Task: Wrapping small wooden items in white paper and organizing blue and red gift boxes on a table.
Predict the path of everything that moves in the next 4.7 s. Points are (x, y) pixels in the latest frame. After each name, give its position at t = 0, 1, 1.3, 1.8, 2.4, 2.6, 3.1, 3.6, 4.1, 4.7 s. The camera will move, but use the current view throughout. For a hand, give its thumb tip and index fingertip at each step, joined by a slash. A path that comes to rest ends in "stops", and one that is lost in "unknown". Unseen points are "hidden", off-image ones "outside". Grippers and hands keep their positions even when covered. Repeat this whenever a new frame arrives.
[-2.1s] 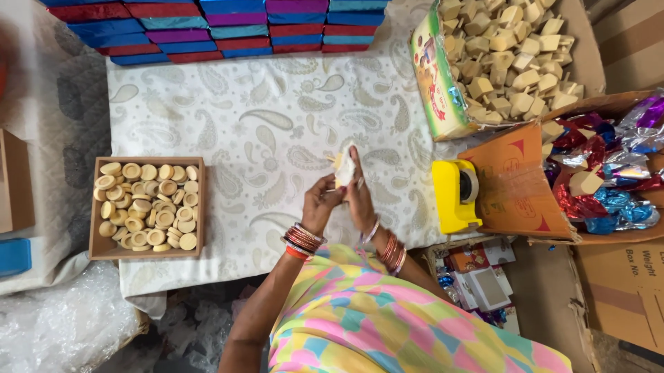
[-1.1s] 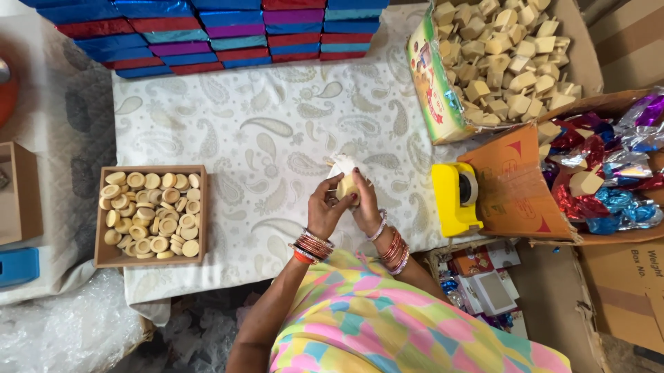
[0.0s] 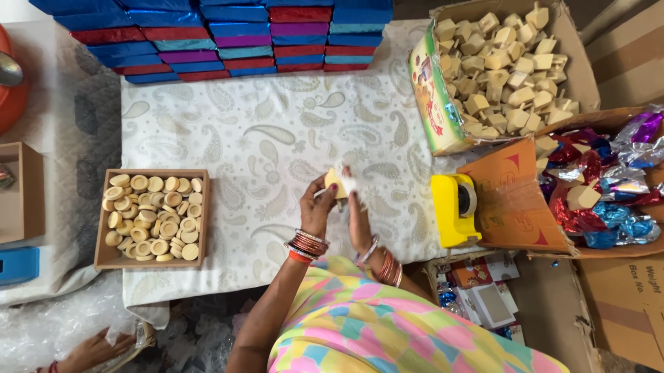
white wiping cloth: (348, 182) (343, 186) (353, 178) (355, 176) (349, 192) (345, 188) (353, 181) (359, 171) (356, 167) (348, 193)
wooden spinning top: (335, 182) (330, 179) (348, 196) (347, 193) (333, 184) (334, 191) (340, 190) (349, 189) (343, 185) (332, 179)
left hand: (335, 189)/(333, 178) (331, 188)/(330, 177) (344, 199)/(344, 187) (351, 205)/(344, 183) (339, 194)/(333, 180) (338, 199)/(334, 187) (339, 199)/(338, 186) (348, 200)/(345, 186) (345, 196)/(340, 180) (338, 191)/(334, 177)
right hand: (351, 203)/(348, 188) (344, 203)/(345, 178) (360, 185)/(353, 168) (360, 188)/(348, 175) (350, 204)/(341, 198) (347, 199)/(342, 180) (356, 193)/(348, 180) (360, 186)/(349, 177) (358, 183)/(350, 185) (348, 196)/(345, 176)

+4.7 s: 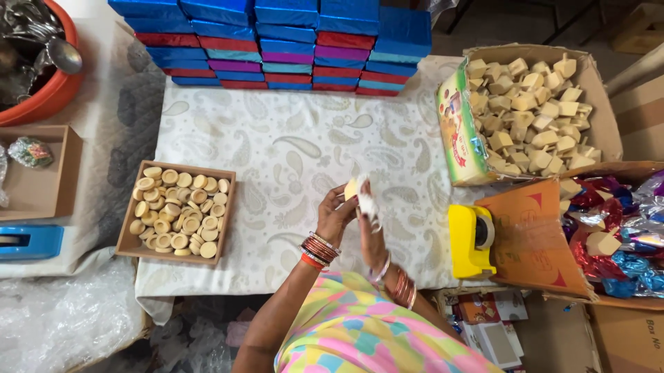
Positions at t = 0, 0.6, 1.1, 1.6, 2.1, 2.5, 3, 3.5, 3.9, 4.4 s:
white wiping cloth: (367, 204) (375, 194) (373, 189) (373, 186) (375, 186) (373, 183) (371, 180) (382, 201) (364, 203) (367, 194)
wooden spinning top: (352, 190) (360, 199) (361, 201) (361, 196) (361, 194) (366, 200) (363, 198) (354, 196) (347, 194) (353, 190)
left hand: (357, 201)/(354, 187) (359, 210)/(359, 196) (363, 208)/(361, 191) (365, 208)/(358, 190) (366, 205)/(361, 189) (369, 209)/(364, 195) (368, 207)/(362, 194) (350, 198)/(348, 187) stops
right hand: (367, 207)/(365, 188) (376, 204)/(375, 182) (382, 201)/(368, 191) (376, 202)/(359, 201) (377, 200)/(362, 198) (379, 195)/(361, 196) (378, 193)/(361, 201) (398, 195)/(383, 191) (366, 215)/(356, 210) (367, 207)/(363, 188)

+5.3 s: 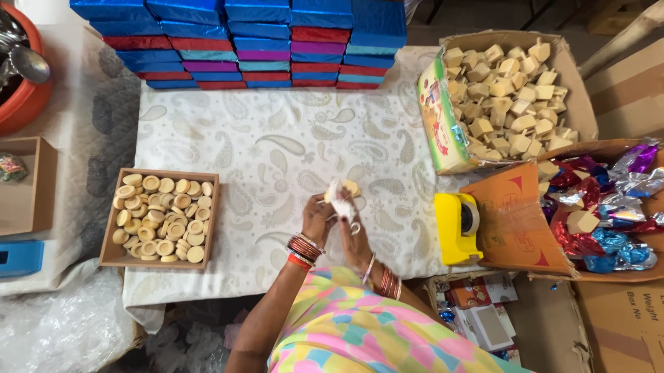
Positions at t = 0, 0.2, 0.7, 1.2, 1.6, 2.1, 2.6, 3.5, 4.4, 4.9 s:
white wiping cloth: (341, 202) (348, 192) (342, 197) (345, 193) (347, 195) (349, 195) (355, 208) (355, 199) (371, 200) (337, 230)
wooden spinning top: (329, 196) (346, 208) (338, 213) (341, 211) (339, 212) (343, 215) (336, 201) (340, 194) (339, 201) (330, 200)
left hand: (334, 205)/(330, 197) (347, 214)/(346, 205) (351, 221)/(331, 196) (352, 218)/(335, 191) (346, 216)/(332, 196) (350, 222)/(337, 201) (337, 206)/(337, 195) (339, 202)/(339, 191) (326, 200)/(336, 198) (329, 224)/(340, 225)
right hand: (343, 216)/(343, 194) (356, 199)/(346, 187) (345, 202)/(341, 193) (348, 200)/(347, 202) (348, 199)/(344, 196) (352, 200)/(348, 203) (352, 224)/(347, 216) (356, 212)/(344, 208) (386, 204)/(372, 191) (344, 240)/(332, 216)

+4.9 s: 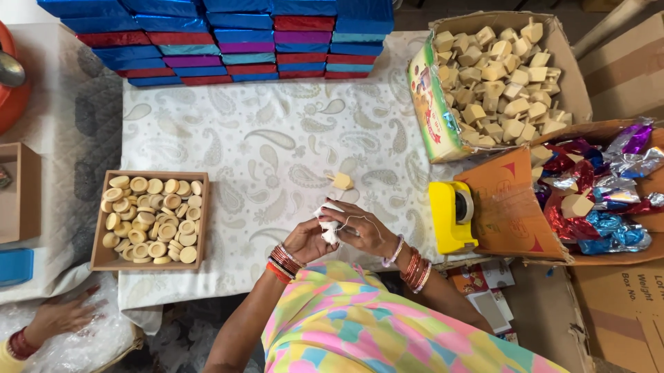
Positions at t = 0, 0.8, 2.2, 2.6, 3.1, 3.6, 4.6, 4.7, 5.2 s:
white wiping cloth: (329, 224) (352, 208) (339, 208) (355, 200) (354, 197) (367, 201) (361, 209) (372, 198) (373, 194)
wooden spinning top: (322, 193) (308, 191) (286, 210) stops
wooden spinning top: (341, 181) (341, 181) hidden (351, 212) (348, 206) (343, 203) (345, 199) (352, 202) (384, 212)
left hand: (322, 217)/(333, 218) (313, 195)/(302, 184) (347, 215)/(332, 183) (355, 221)/(350, 197) (356, 214)/(342, 186) (339, 208)/(337, 195) (347, 203)/(338, 190) (354, 207)/(344, 194) (389, 222)/(375, 205)
right hand: (337, 234)/(324, 210) (359, 207)/(355, 199) (353, 208)/(348, 189) (365, 204)/(356, 192) (365, 201)/(358, 199) (386, 197)/(375, 186) (377, 200)/(364, 199) (383, 197)/(375, 198) (397, 191)/(376, 202)

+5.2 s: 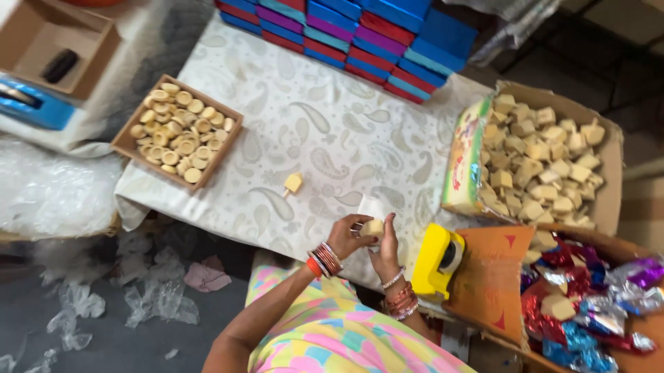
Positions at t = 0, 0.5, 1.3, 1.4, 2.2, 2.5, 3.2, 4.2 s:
white wiping cloth: (372, 210) (354, 204) (335, 212) (344, 209) (348, 203) (363, 197) (377, 201) (370, 200)
wooden spinning top: (372, 228) (346, 219) (327, 235) (320, 217) (334, 197) (348, 207) (351, 188) (338, 181)
left hand: (374, 240)/(369, 219) (346, 230)/(346, 209) (323, 240)/(329, 220) (320, 228)/(323, 208) (336, 209)/(336, 188) (349, 219)/(350, 198) (351, 196)/(350, 180) (330, 177)/(337, 177)
right hand: (394, 218)/(371, 220) (370, 214)/(346, 210) (353, 219)/(331, 217) (344, 227)/(332, 234) (351, 212)/(339, 204) (373, 206)/(353, 201) (394, 202)/(379, 190) (390, 201)/(374, 188)

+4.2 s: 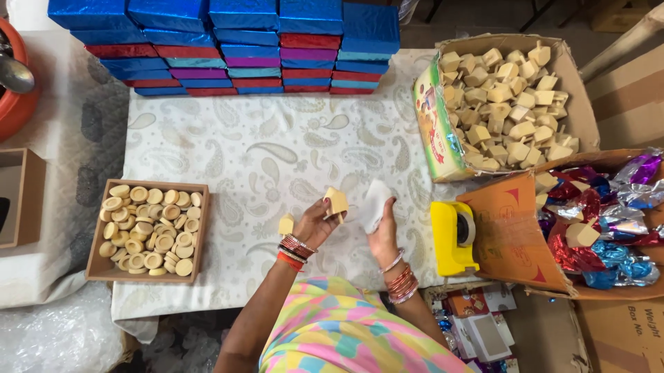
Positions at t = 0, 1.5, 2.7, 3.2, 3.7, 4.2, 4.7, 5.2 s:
white wiping cloth: (373, 205) (344, 223) (363, 211) (358, 206) (355, 196) (353, 189) (361, 213) (364, 222)
wooden spinning top: (336, 201) (345, 239) (355, 221) (346, 209) (346, 206) (341, 201) (314, 197) (310, 197)
left hand: (327, 202)/(333, 198) (344, 235)/(336, 205) (352, 221)/(348, 213) (345, 218)/(340, 201) (349, 216)/(343, 194) (348, 211)/(333, 196) (325, 199)/(306, 188) (194, 295)/(198, 223)
right hand: (394, 198)/(372, 192) (364, 231)/(348, 211) (373, 207)/(353, 201) (358, 216)/(343, 213) (365, 208)/(352, 205) (362, 201)/(349, 197) (373, 219)/(371, 216) (369, 222)/(370, 202)

